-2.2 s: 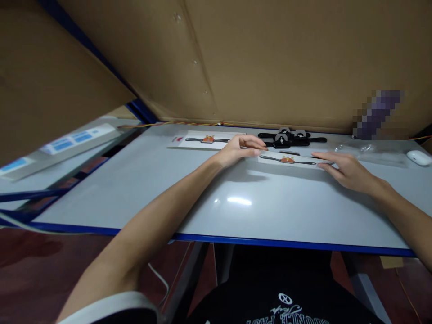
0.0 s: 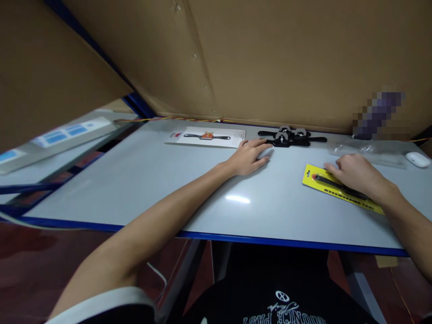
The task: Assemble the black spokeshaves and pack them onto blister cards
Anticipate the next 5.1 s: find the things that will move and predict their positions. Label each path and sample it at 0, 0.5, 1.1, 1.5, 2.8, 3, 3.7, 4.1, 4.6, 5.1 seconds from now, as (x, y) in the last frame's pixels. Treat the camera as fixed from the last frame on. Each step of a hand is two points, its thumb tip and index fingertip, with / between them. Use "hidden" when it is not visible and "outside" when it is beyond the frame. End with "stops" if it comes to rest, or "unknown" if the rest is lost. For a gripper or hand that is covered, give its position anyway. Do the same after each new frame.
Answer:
spokeshave packed on yellow blister card: (344, 190) (341, 190) (357, 198) (318, 204) (291, 195) stops
black spokeshave: (282, 141) (282, 141) (282, 141) (282, 141) (282, 144) (283, 146) (287, 154) (298, 168) (298, 162) (296, 156)
clear plastic blister shell: hidden hidden hidden hidden (364, 153) (363, 151) (319, 156) (299, 164) (293, 147) (293, 148)
left hand: (268, 157)/(272, 146) (268, 158)/(272, 147) (268, 158)/(271, 148) (268, 158)/(270, 150) (270, 162)/(274, 152) (264, 164)/(272, 156) (266, 158)/(271, 158) (275, 169)/(277, 166) (277, 162)/(270, 133) (273, 156)/(270, 134)
right hand: (324, 164)/(337, 177) (318, 170)/(322, 176) (337, 170)/(337, 164) (318, 168)/(312, 164) (358, 150)/(364, 141) (357, 150)/(358, 146) (313, 160)/(318, 145) (306, 167)/(314, 163) (318, 167)/(309, 147) (319, 156)/(310, 151)

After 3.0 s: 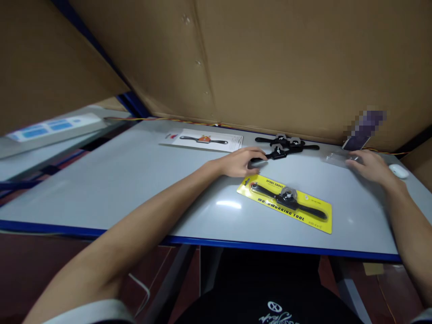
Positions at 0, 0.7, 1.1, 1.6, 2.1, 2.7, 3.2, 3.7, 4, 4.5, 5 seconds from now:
black spokeshave: (278, 153) (282, 161) (293, 175) (292, 169) (290, 163) (290, 168) (287, 165) stops
clear plastic blister shell: (351, 161) (312, 164) (293, 171) (288, 155) (288, 156) (290, 169) (287, 167) stops
left hand: (259, 170)/(268, 162) (262, 164)/(266, 164) (271, 175)/(272, 172) (272, 168)/(267, 140) (268, 163)/(266, 141) (269, 158)/(257, 159) (263, 152)/(256, 147) (268, 162)/(264, 152) (267, 161)/(260, 152) (265, 158)/(258, 153) (272, 171)/(269, 152)
right hand: (346, 160)/(347, 156) (306, 168)/(312, 154) (300, 174)/(308, 171) (311, 175)/(303, 155) (312, 164)/(304, 158) (307, 175)/(300, 171) (305, 173)/(300, 161) (305, 170)/(302, 161) (305, 169)/(305, 153) (305, 168)/(306, 157) (306, 162)/(307, 158)

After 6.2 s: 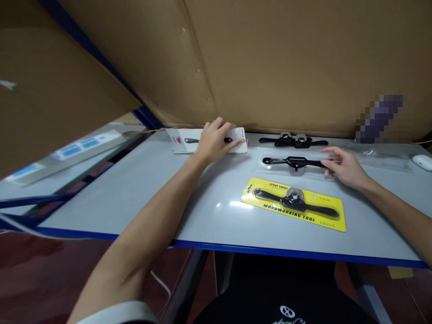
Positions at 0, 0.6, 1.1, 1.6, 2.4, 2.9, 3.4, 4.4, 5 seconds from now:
black spokeshave: (296, 162) (296, 160) (297, 161) (298, 163) (298, 163) (296, 165) (303, 167) hidden hidden
clear plastic blister shell: (296, 167) (296, 163) (297, 165) (298, 167) (298, 167) (297, 170) (305, 172) hidden hidden
yellow card with white printed back: (208, 140) (223, 158) (224, 156) (225, 158) (226, 155) (235, 163) (258, 167) (283, 162) (287, 165)
left hand: (243, 140)/(236, 129) (259, 160)/(255, 151) (259, 155)/(256, 149) (261, 158)/(259, 152) (262, 158)/(258, 153) (273, 160)/(265, 156) (274, 159)/(265, 161) (259, 147)/(249, 155) (261, 153)/(257, 152)
right hand: (317, 161)/(319, 154) (318, 160)/(318, 156) (319, 160)/(319, 158) (321, 160)/(321, 159) (321, 160)/(320, 159) (319, 162)/(318, 160) (315, 165)/(314, 163) (314, 167)/(323, 157) (319, 170)/(314, 160)

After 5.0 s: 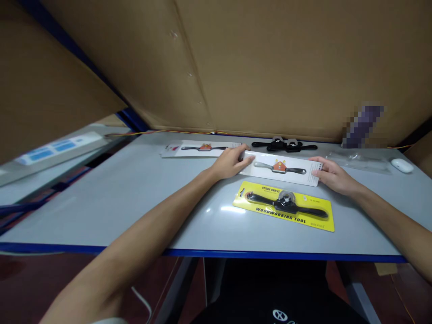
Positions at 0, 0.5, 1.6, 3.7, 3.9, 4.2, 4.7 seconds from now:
yellow card with white printed back: (279, 168) (285, 165) (283, 178) (283, 182) stops
clear plastic blister shell: hidden hidden (356, 161) (285, 145) (287, 143) (289, 144) (286, 146)
right hand: (309, 173)/(305, 164) (311, 169)/(306, 164) (301, 188)/(291, 173) (299, 151)/(295, 138) (293, 146)/(288, 136) (295, 148)/(288, 137) (295, 155)/(288, 146)

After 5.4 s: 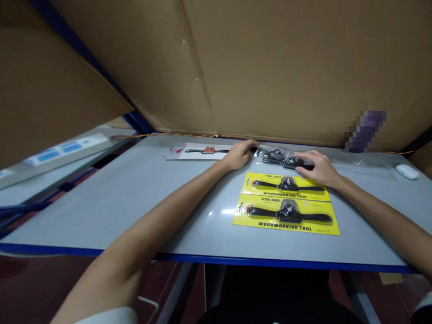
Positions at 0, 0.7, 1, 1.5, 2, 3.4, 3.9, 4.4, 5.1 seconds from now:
black spokeshave: (290, 162) (290, 162) (290, 162) (288, 166) (287, 165) (288, 169) (287, 170) (288, 162) (284, 156)
black spokeshave: (275, 155) (276, 150) (278, 145) stops
left hand: (250, 151)/(258, 147) (259, 148)/(259, 148) (259, 146)/(259, 146) (261, 157)/(258, 159) (263, 155)/(259, 161) (268, 171)/(261, 164) (268, 169)/(262, 162) (267, 160)/(263, 160) (263, 154)/(261, 152)
right hand: (297, 167)/(290, 158) (299, 166)/(293, 157) (297, 166)/(292, 156) (296, 170)/(291, 161) (300, 165)/(297, 165) (310, 158)/(309, 153) (308, 158)/(308, 155) (307, 158)/(307, 155) (302, 159)/(304, 156)

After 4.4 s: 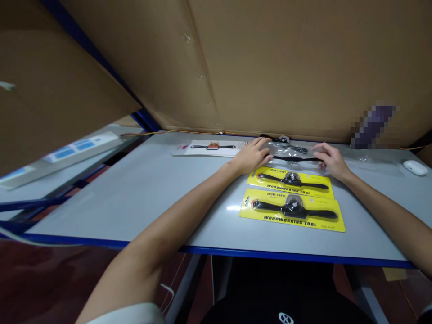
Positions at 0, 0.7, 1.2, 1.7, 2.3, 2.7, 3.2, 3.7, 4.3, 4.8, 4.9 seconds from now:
black spokeshave: (293, 158) (289, 152) stops
left hand: (272, 157)/(268, 156) (268, 151)/(265, 148) (267, 149)/(269, 143) (267, 151)/(270, 146) (270, 153)/(269, 145) (267, 151)/(265, 144) (265, 149)/(265, 143) (258, 151)/(265, 142) (235, 140)/(235, 139) (233, 133)/(232, 133) (235, 133)/(233, 133)

